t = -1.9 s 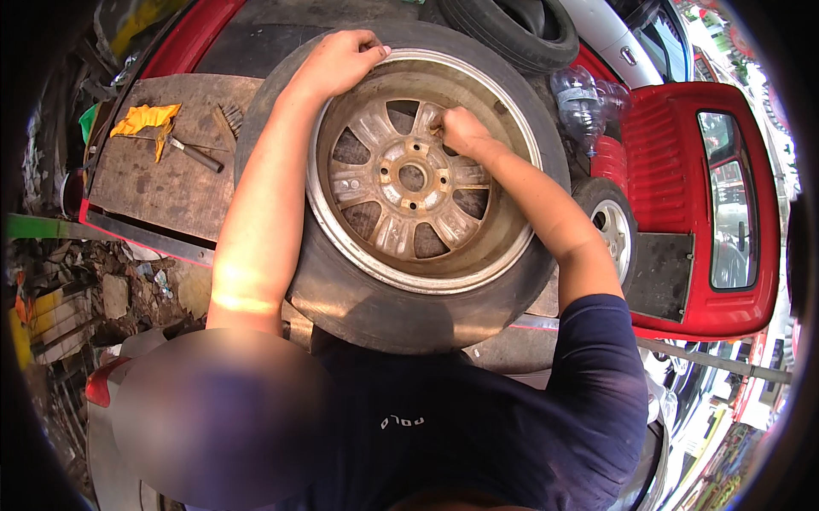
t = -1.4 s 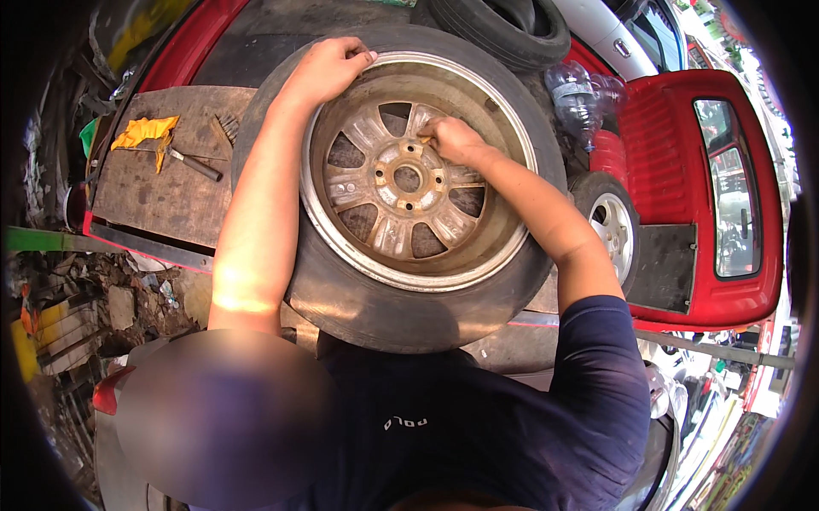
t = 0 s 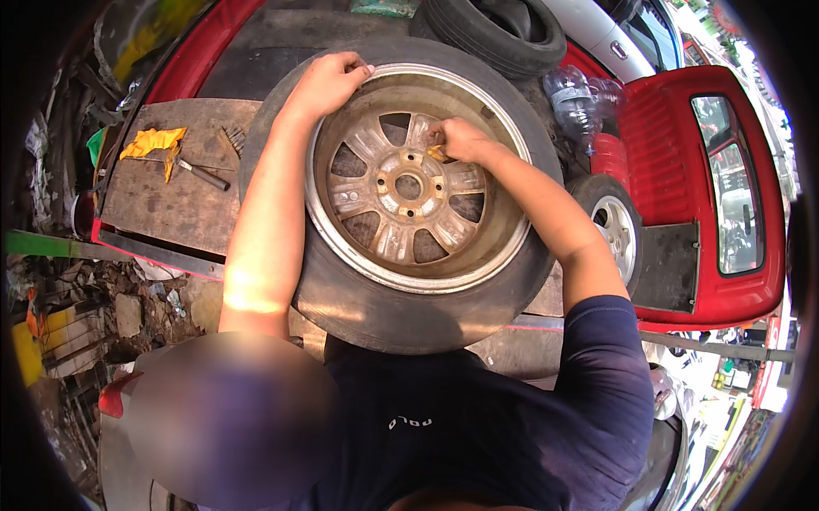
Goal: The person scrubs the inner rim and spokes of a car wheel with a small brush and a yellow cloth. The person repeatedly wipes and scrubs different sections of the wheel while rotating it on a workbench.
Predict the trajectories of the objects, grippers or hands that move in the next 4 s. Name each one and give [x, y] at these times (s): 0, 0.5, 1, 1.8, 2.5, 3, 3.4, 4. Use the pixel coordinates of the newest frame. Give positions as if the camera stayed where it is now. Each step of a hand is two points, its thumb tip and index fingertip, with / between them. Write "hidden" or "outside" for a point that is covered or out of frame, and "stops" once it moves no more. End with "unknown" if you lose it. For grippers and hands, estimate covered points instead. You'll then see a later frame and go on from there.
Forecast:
small dirty yellow cloth: [438, 152] [448, 156] [447, 153] [447, 170] [478, 143] [478, 149] [479, 153] [480, 158]
left hand: [371, 67]/[360, 72] [370, 67]/[358, 73] [370, 67]/[359, 74] [371, 67]/[362, 70] [380, 71]/[370, 77] [412, 84]/[402, 84] [415, 92]/[405, 92] [421, 90]/[422, 90]
right hand: [439, 145]/[430, 138] [452, 154]/[443, 149] [456, 151]/[443, 147] [452, 160]/[445, 157] [473, 166]/[475, 161] [475, 169]/[477, 169] [469, 168]/[471, 168] [471, 168]/[478, 170]

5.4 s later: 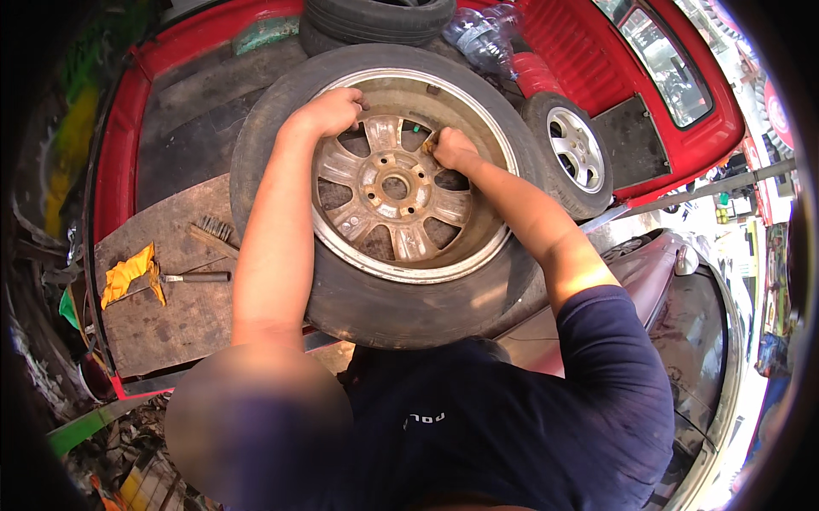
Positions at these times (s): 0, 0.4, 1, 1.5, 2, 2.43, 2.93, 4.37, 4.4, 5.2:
small dirty yellow cloth: [430, 144] [423, 149] [424, 150] [423, 152] [425, 154] [429, 155] [411, 153] [438, 158] stops
right hand: [438, 149]/[440, 146] [431, 149]/[433, 150] [419, 154]/[426, 160] [420, 156]/[427, 162] [431, 155]/[433, 153] [427, 150]/[429, 147] [413, 147]/[415, 145] [444, 160]/[445, 155] stops

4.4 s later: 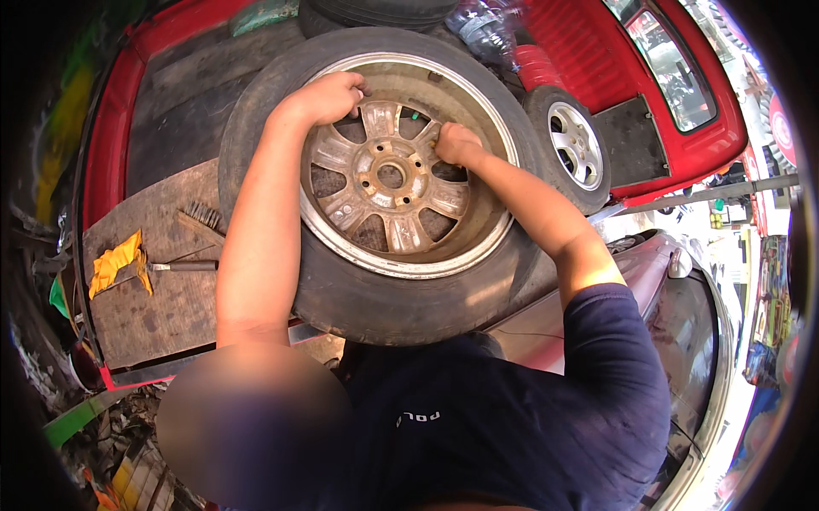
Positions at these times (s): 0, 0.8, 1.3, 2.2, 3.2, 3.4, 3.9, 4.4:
right hand: [441, 144]/[443, 138] [440, 149]/[443, 139] [450, 134]/[453, 132] [450, 126]/[450, 125] [430, 139]/[431, 136] [434, 132]/[433, 128] [440, 144]/[440, 140] [439, 143]/[443, 134]

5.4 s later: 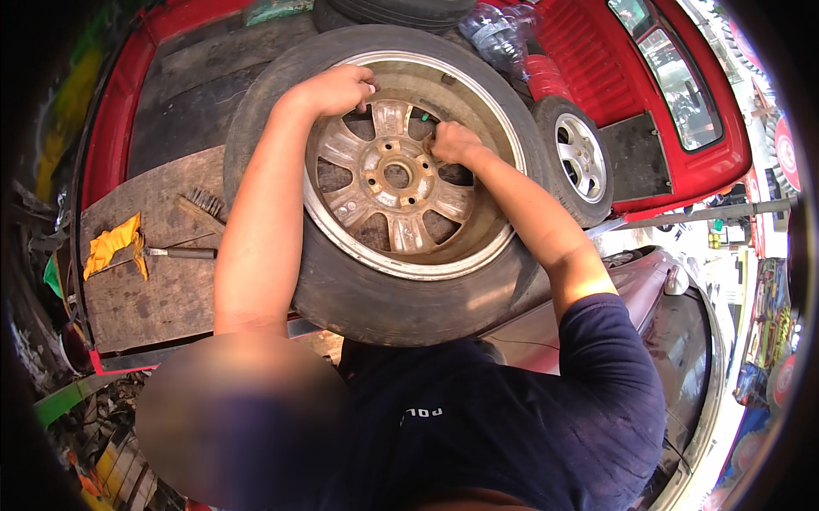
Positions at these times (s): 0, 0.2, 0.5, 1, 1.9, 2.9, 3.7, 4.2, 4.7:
small dirty yellow cloth: [431, 144] [429, 145] [441, 130] [425, 125] [412, 124] [400, 125] [413, 124] [424, 133] [474, 129]
left hand: [372, 89]/[377, 88] [374, 89]/[378, 88] [374, 89]/[378, 87] [368, 90]/[373, 87] [366, 94]/[371, 93] [360, 101]/[363, 100] [364, 100]/[368, 99] [371, 98]/[374, 98] [377, 97]/[382, 96]
right hand: [436, 142]/[440, 138] [427, 142]/[438, 137] [442, 131]/[451, 128] [423, 125]/[433, 123] [410, 127]/[414, 125] [395, 125]/[395, 121] [407, 125]/[404, 121] [418, 140]/[420, 138] [472, 134]/[469, 125]

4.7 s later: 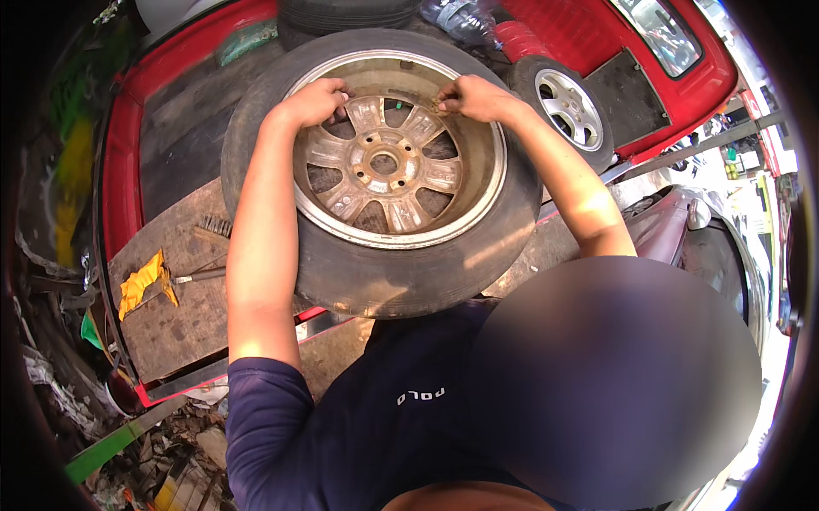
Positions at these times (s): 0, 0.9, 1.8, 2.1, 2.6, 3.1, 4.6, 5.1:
small dirty yellow cloth: [444, 103] [422, 114] [397, 129] hidden hidden hidden [356, 178] [365, 181]
left hand: [345, 98]/[351, 97] [333, 133]/[332, 124] [317, 199]/[300, 185] [316, 201]/[299, 187] [313, 204]/[296, 191] [314, 204]/[296, 192] [319, 196]/[295, 186] [317, 198]/[293, 185]
right hand: [442, 109]/[439, 101] [433, 115]/[425, 113] [394, 128]/[395, 128] [404, 121]/[397, 120] [398, 127]/[394, 126] [400, 129]/[396, 129] [369, 186]/[365, 181] [376, 189]/[367, 187]

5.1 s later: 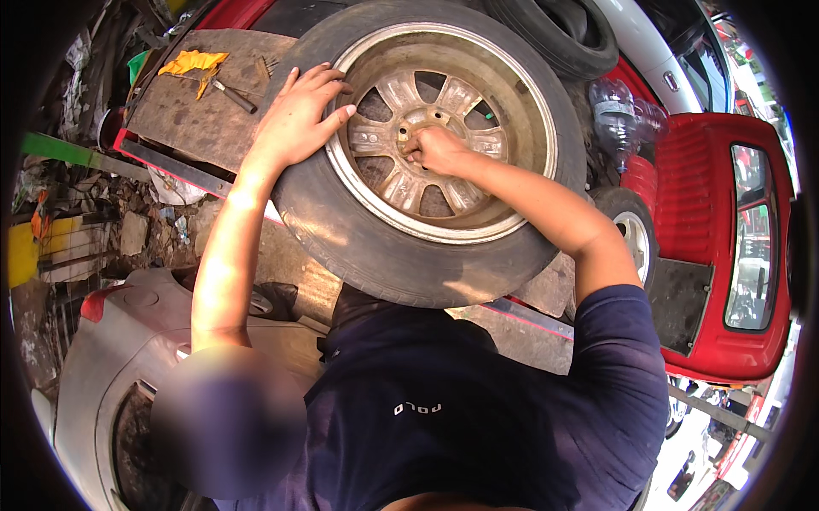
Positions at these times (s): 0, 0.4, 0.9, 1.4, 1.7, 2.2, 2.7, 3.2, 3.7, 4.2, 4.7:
small dirty yellow cloth: [409, 146] [415, 115] [406, 139] [413, 121] [398, 144] [427, 106] [421, 107] [422, 113] [434, 108] [419, 113] [439, 104]
left hand: [348, 108]/[345, 86] [351, 110]/[345, 88] [351, 110]/[345, 87] [344, 109]/[344, 89] [345, 113]/[345, 92] [347, 115]/[346, 95] [353, 120]/[352, 98] stops
right hand: [410, 159]/[406, 152] [418, 121]/[416, 111] [415, 149]/[409, 147] [412, 135]/[409, 126] [407, 153]/[394, 148] [430, 109]/[427, 103] [421, 115]/[423, 110] [428, 122]/[426, 116] [438, 118]/[436, 111] [427, 120]/[423, 113] [435, 111]/[435, 106]

